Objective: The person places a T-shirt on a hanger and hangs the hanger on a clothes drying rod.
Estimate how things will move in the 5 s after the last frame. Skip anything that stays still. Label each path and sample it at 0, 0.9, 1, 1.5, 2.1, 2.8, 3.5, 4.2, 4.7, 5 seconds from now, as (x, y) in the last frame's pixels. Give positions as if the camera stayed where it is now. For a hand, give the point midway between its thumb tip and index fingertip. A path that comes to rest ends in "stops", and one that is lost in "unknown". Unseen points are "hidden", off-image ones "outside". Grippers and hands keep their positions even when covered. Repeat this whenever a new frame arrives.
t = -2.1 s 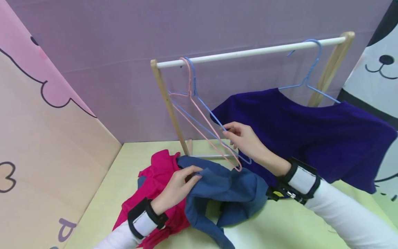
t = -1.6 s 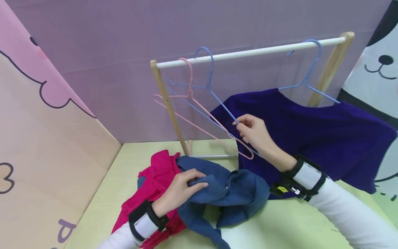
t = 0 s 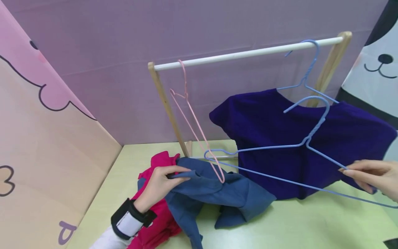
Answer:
blue wire hanger: (308, 142) (303, 164) (300, 164) (285, 166) (243, 175) (214, 178) (205, 179) (205, 183) (205, 181) (204, 180)
slate blue T-shirt: (216, 191) (217, 193) (216, 195) (215, 197) (213, 199) (211, 198) (210, 197) (210, 199) (210, 198) (212, 195)
left hand: (191, 175) (191, 178) (191, 178) (197, 186) (198, 190) (200, 188) (205, 184) (206, 188) (205, 186) (204, 185)
right hand: (345, 170) (344, 186) (343, 186) (323, 183) (285, 184) (254, 188) (242, 197) (255, 178) (240, 196) (252, 195)

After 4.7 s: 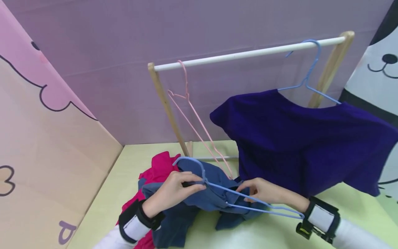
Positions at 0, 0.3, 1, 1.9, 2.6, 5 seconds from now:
blue wire hanger: (205, 181) (204, 180) (201, 176) (207, 180) (215, 183) (274, 177)
slate blue T-shirt: (211, 199) (212, 196) (221, 192) (219, 196) (222, 200) (266, 211)
left hand: (206, 187) (204, 185) (201, 181) (207, 185) (214, 187) (218, 191)
right hand: (241, 196) (253, 196) (287, 192) (271, 181) (251, 185) unknown

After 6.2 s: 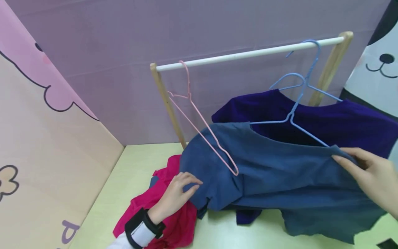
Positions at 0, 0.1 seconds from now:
blue wire hanger: (291, 117) (294, 107)

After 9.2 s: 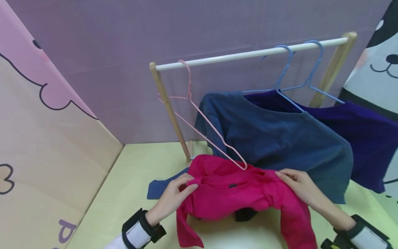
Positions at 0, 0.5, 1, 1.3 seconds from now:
right hand: (275, 174) (255, 153) (225, 132) (221, 128)

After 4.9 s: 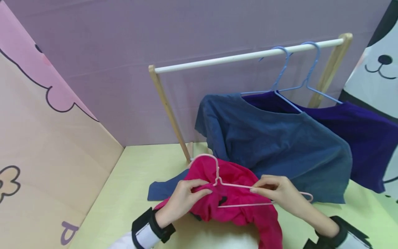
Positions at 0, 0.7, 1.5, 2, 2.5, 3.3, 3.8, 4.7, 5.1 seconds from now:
magenta T-shirt: (230, 198) (230, 199) (228, 197) (226, 195) (223, 192) (229, 194) (231, 195) (231, 198) (233, 198)
pink wire hanger: (218, 180) (212, 181) (205, 183) (198, 173) (192, 169) (198, 172) (212, 171) (213, 173) (222, 166)
left hand: (213, 189) (210, 188) (205, 189) (200, 180) (194, 176) (199, 178) (212, 178) (208, 181) (203, 179)
right hand: (253, 190) (256, 191) (238, 189) (246, 200) (266, 195) (273, 181) (254, 180) (271, 198) (282, 200)

